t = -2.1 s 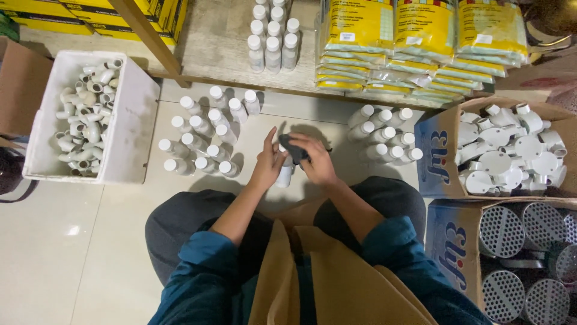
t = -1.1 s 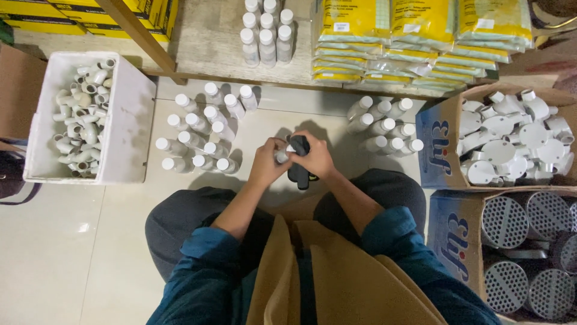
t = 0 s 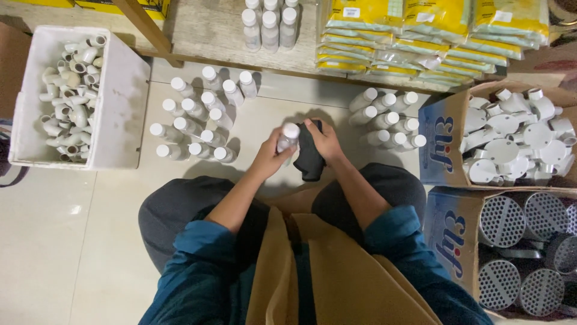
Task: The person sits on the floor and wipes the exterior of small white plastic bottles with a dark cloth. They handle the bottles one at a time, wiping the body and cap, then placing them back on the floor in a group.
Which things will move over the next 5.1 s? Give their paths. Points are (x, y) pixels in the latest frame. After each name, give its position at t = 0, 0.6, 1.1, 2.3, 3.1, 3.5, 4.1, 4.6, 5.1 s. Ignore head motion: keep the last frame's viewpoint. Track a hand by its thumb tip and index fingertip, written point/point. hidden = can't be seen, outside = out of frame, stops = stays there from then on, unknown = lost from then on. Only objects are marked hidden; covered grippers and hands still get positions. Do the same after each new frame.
dark cloth: (309, 153) (297, 141) (294, 145) (309, 142) (297, 148) (293, 145) (308, 145) (308, 142) (307, 140)
small white plastic bottle: (288, 139) (281, 144) (276, 143) (261, 136) (272, 139) (275, 132) (281, 130) stops
left hand: (296, 147)/(287, 132) (274, 132)/(283, 131) (272, 129)/(276, 129) (269, 130)/(259, 127) (272, 136)/(267, 142) (266, 132)/(266, 139) (276, 139)/(267, 144) (276, 139)/(266, 143) (280, 140)/(267, 137)
right hand: (304, 118)/(303, 118) (286, 140)/(282, 129) (284, 143)/(279, 133) (300, 129)/(304, 123) (282, 149)/(281, 142) (286, 145)/(286, 136) (301, 127)/(302, 120) (303, 126)/(303, 118) (307, 123)/(306, 117)

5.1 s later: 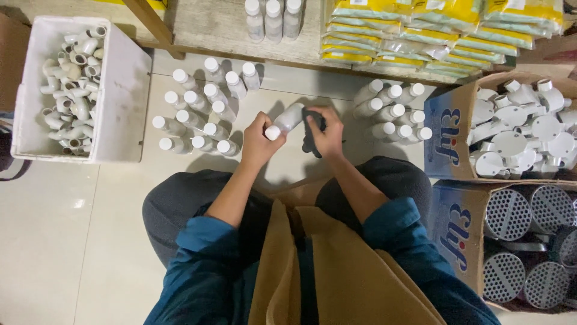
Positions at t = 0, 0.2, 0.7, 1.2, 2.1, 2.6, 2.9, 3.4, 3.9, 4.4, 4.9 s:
dark cloth: (311, 133) (311, 134) (303, 144) (295, 156) (302, 161) (375, 126) (415, 117) (405, 112) (329, 129) (323, 129) (304, 161)
small white plastic bottle: (286, 121) (285, 126) (268, 122) (259, 129) (276, 128) (379, 132) (397, 126) (381, 129) (363, 131) stops
small white plastic bottle: (251, 76) (251, 76) (251, 76) (251, 76) (251, 76) (251, 76) (251, 76) (251, 76) (251, 76) (255, 86) (276, 138)
left hand: (283, 133)/(271, 130) (289, 130)/(280, 120) (254, 113)/(247, 100) (242, 112)/(240, 110) (251, 115)/(248, 112) (353, 135)/(348, 124) (370, 133)/(373, 119) (362, 135)/(362, 116) (257, 95)/(250, 70) (253, 93)/(256, 81) (280, 145)/(279, 119)
right hand: (311, 115)/(310, 109) (313, 115)/(313, 109) (299, 126)/(299, 120) (287, 138)/(285, 131) (290, 143)/(294, 136) (385, 105)/(377, 103) (452, 100)/(440, 98) (443, 86)/(424, 87) (329, 115)/(333, 110) (314, 119)/(321, 114) (293, 150)/(295, 140)

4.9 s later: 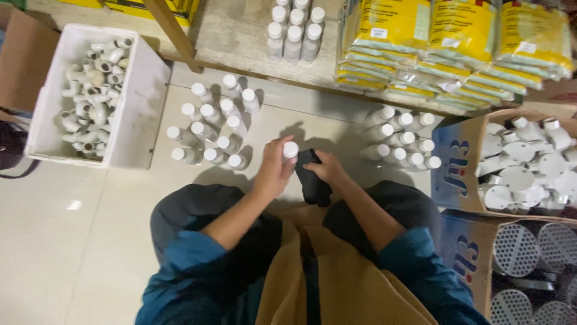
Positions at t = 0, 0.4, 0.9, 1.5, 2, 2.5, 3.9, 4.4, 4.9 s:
dark cloth: (313, 178) (315, 162) (319, 143) (325, 143) (322, 145) (326, 146) (306, 157) (311, 149) (312, 143)
small white plastic bottle: (289, 153) (289, 148) (295, 152) (292, 163) (298, 157) (291, 172) (293, 155) (293, 156) (299, 160)
left hand: (292, 160)/(293, 135) (297, 150)/(293, 133) (301, 156)/(300, 145) (296, 155)/(298, 135) (300, 154)/(300, 138) (305, 171)/(302, 147) (299, 159)/(299, 146) (290, 143)/(286, 132) (296, 147)/(291, 138)
right hand: (302, 166)/(305, 156) (308, 155)/(314, 140) (308, 148)/(299, 143) (302, 158)/(294, 156) (317, 140)/(312, 140) (295, 163)/(297, 163) (305, 159)/(300, 146) (311, 146)/(301, 144) (314, 143)/(300, 144)

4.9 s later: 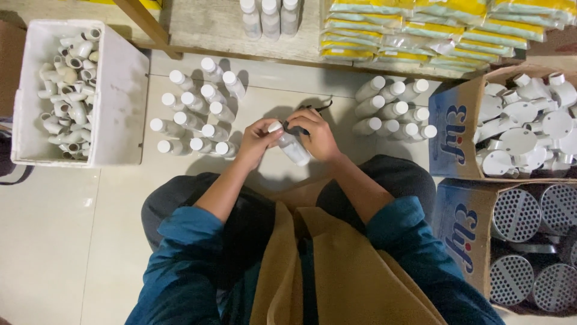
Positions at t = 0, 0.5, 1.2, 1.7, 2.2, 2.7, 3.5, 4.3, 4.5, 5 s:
dark cloth: (300, 125) (304, 123) (294, 137) (288, 141) (296, 147) (297, 146) (293, 154) (295, 147) (289, 148) (290, 148)
small white plastic bottle: (288, 144) (285, 139) (274, 142) (273, 140) (279, 138) (279, 134) (274, 139) (275, 134) stops
left hand: (284, 130)/(279, 121) (281, 129)/(271, 127) (268, 128)/(264, 132) (275, 134)/(265, 132) (275, 147)/(279, 133) (276, 144)/(277, 126) (275, 137)/(266, 135) (268, 129)/(263, 129) (266, 127)/(263, 129) (274, 132)/(269, 125)
right hand: (302, 124)/(287, 127) (300, 129)/(286, 131) (283, 141)/(276, 137) (288, 146)/(282, 133) (288, 140)/(286, 128) (291, 139)/(289, 128) (286, 141)/(284, 130) (289, 139)/(288, 126) (282, 148)/(281, 135) (288, 141)/(283, 131)

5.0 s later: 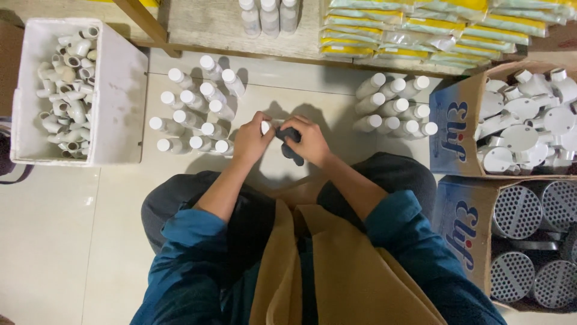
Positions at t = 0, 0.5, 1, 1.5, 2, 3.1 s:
dark cloth: (290, 144) (302, 123) (306, 141) (294, 119) (292, 141) (290, 137)
small white plastic bottle: (273, 128) (283, 136) (270, 122) (272, 125) (256, 125) (266, 130)
left hand: (274, 128)/(268, 122) (287, 145)/(290, 130) (265, 117)/(265, 104) (265, 112)/(268, 101) (247, 105)/(247, 94) (250, 110)/(262, 99)
right hand: (288, 137)/(283, 127) (301, 122)/(293, 114) (301, 129)/(291, 120) (292, 128)/(281, 128) (292, 134)/(282, 132) (289, 130)/(284, 118)

